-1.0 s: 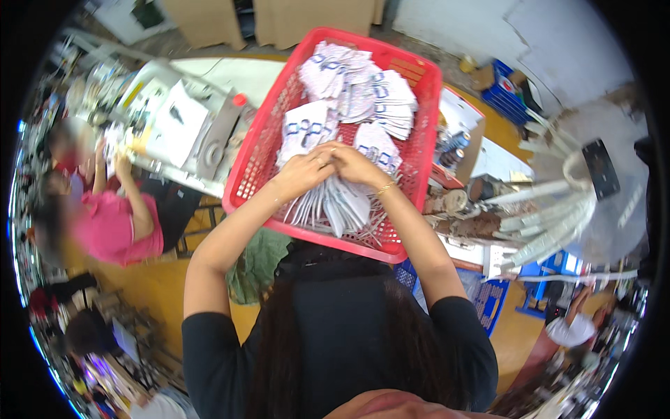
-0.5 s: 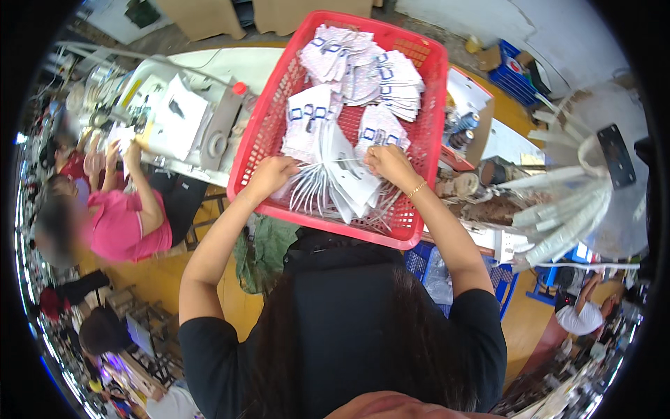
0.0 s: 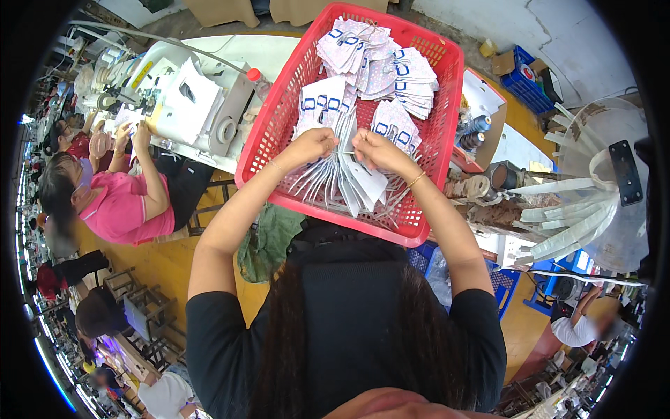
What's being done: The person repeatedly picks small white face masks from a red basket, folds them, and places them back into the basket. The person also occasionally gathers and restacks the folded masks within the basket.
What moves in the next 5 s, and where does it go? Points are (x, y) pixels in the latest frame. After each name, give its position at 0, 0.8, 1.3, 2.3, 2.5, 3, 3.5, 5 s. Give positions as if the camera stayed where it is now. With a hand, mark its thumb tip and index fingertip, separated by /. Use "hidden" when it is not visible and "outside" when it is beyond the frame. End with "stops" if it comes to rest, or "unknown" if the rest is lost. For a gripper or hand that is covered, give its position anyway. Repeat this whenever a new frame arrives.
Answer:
tied bundle of white fabric pieces: (342, 168) (345, 165) (345, 165) (342, 165) (341, 164) (399, 136) (485, 335) hidden
stack of white fabric pieces with blue marks: (321, 107) (321, 107) (321, 107) (321, 107) (321, 107) (325, 112) (327, 108) (327, 123)
left hand: (337, 141)/(328, 151) (341, 152)/(340, 151) (339, 152)/(335, 149) (329, 147)/(332, 124) (326, 150)/(326, 127) (308, 114)/(302, 109) (343, 118)/(323, 105) (330, 135)/(329, 111)
right hand: (355, 141)/(358, 149) (352, 146)/(347, 133) (352, 154)/(356, 154) (355, 152)/(357, 150) (353, 154)/(357, 150) (456, 174)/(454, 172) (517, 365)/(514, 359) (342, 117)/(364, 100)

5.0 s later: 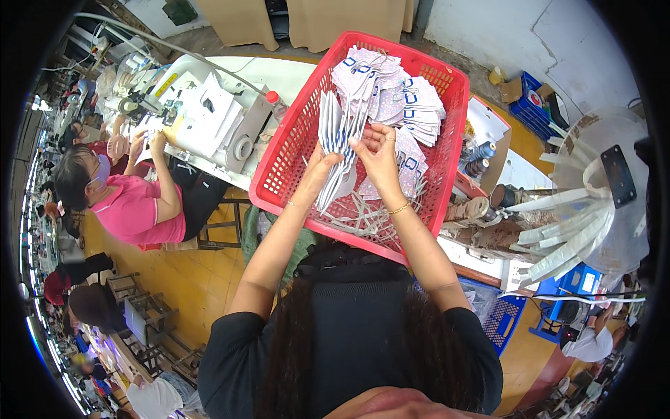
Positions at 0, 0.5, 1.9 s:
right hand: (352, 140)/(373, 125) (371, 149)/(365, 119) (354, 147)/(370, 123)

